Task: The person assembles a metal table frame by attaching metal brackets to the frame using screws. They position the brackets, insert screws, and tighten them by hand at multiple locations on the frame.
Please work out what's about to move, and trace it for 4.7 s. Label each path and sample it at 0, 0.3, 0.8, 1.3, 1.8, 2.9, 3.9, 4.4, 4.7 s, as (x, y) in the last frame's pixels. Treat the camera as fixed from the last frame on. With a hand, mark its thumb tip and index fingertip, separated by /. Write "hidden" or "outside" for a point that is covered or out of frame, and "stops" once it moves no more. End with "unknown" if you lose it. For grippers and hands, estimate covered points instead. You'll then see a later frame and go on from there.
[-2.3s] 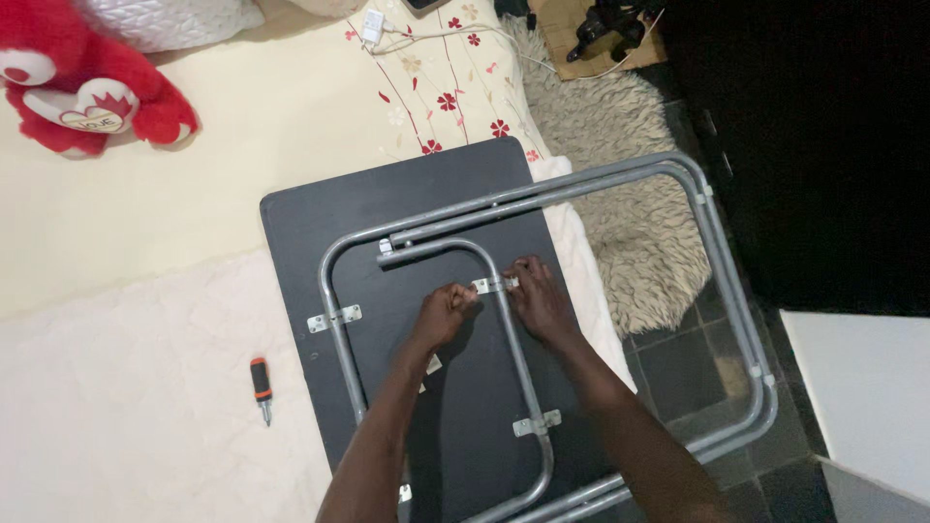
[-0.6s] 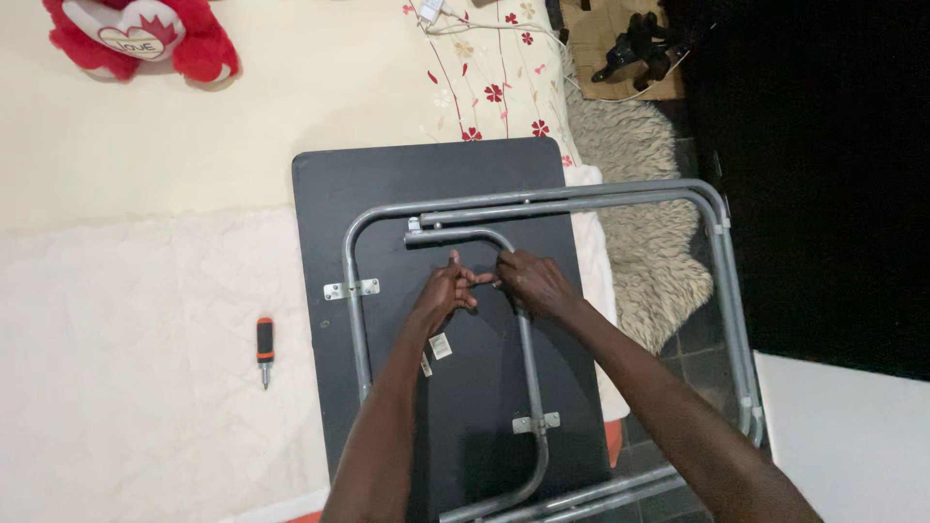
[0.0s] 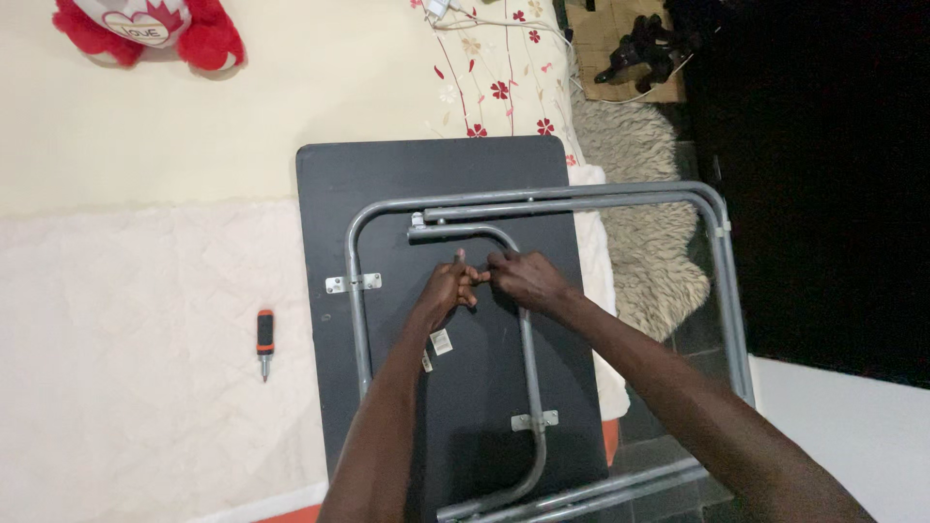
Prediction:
left hand: (458, 249)/(474, 280) (460, 252)/(475, 274) (463, 255)/(476, 269) (461, 256)/(474, 266) (461, 254)/(475, 263) (469, 257)/(478, 271) (466, 256)/(471, 263) (495, 271)/(494, 250) (511, 281)/(507, 246)
right hand: (504, 279)/(505, 276) (511, 278)/(509, 273) (505, 282)/(504, 273) (507, 285)/(516, 280) (503, 305)/(515, 296) (499, 300)/(510, 296) (504, 316)/(515, 304) (553, 346)/(559, 356) (565, 384)/(572, 361)

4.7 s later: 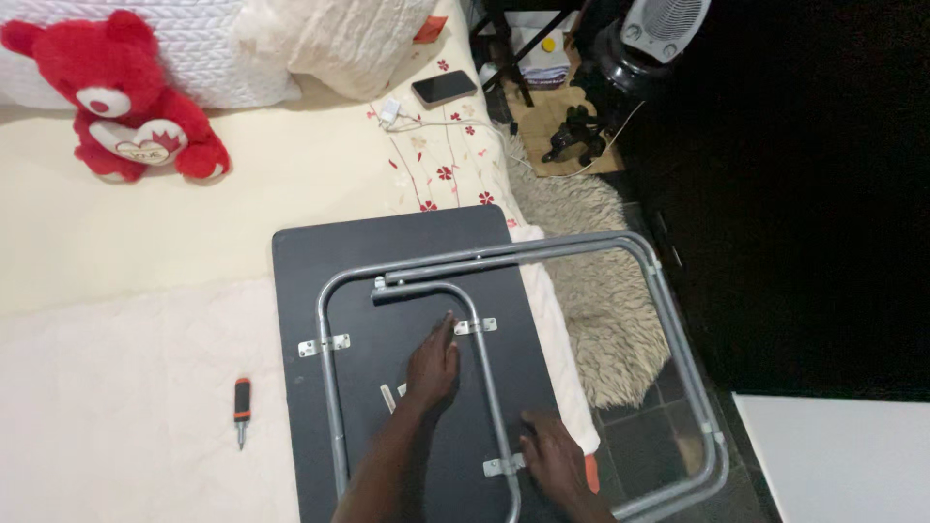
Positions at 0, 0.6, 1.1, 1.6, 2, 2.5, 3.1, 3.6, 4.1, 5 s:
orange and black screwdriver: (241, 408) (241, 408) (241, 408) (241, 408) (241, 408) (241, 408) (241, 408) (206, 446) outside outside
left hand: (453, 339)/(447, 308) (456, 353)/(461, 321) (460, 345)/(464, 312) (466, 352)/(468, 330) (465, 345)/(467, 327) (435, 373)/(422, 339) (217, 440)/(199, 435) (209, 467)/(220, 448) outside outside
right hand: (524, 438)/(528, 413) (506, 366)/(500, 328) (505, 345)/(506, 317) (497, 328)/(514, 301) (497, 334)/(515, 293) (504, 360)/(525, 319) outside outside outside outside

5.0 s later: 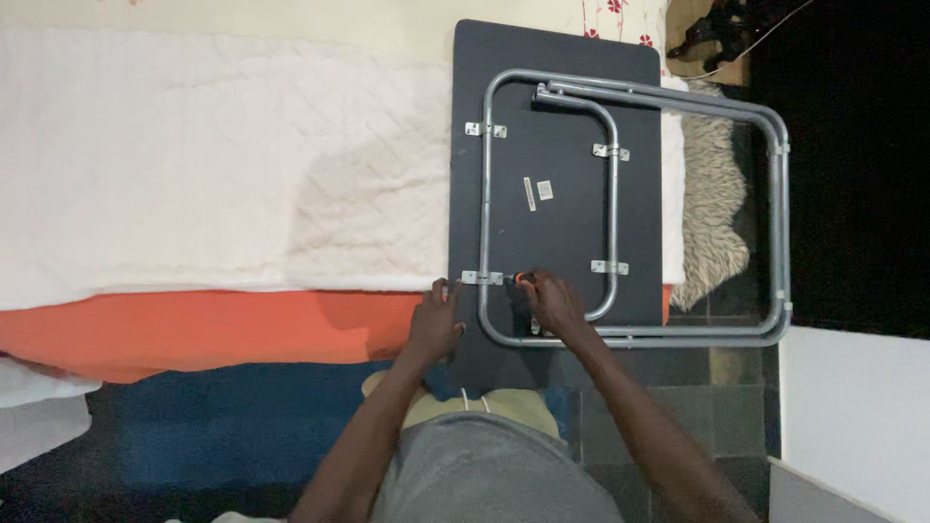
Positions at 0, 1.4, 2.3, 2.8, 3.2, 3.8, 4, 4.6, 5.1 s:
orange and black screwdriver: (523, 279) (490, 267) stops
left hand: (462, 327)/(456, 280) (459, 322)/(463, 278) (457, 323)/(467, 277) (456, 324)/(468, 278) (457, 325)/(470, 279) (477, 281)/(484, 266) (477, 281)/(483, 268) (485, 283)/(478, 268) (470, 310)/(457, 289)
right hand: (521, 282)/(524, 277) (492, 275)/(497, 268) (497, 272)/(487, 270) (485, 271)/(502, 276) (483, 275)/(502, 277) (485, 275)/(503, 285) (483, 277)/(502, 283) (481, 277)/(500, 290) (485, 273)/(511, 285)

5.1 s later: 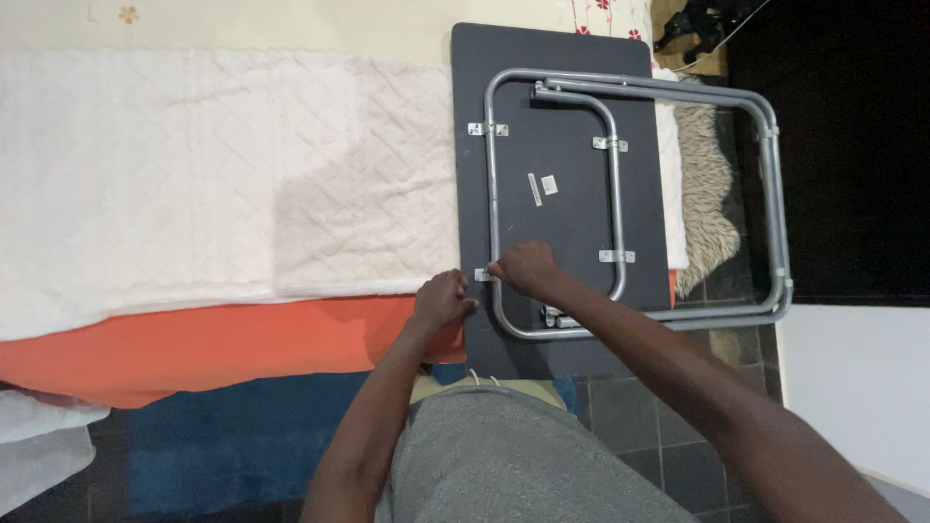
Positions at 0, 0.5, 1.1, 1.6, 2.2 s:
left hand: (476, 306)/(461, 287) (467, 316)/(460, 298) (459, 315)/(466, 269) stops

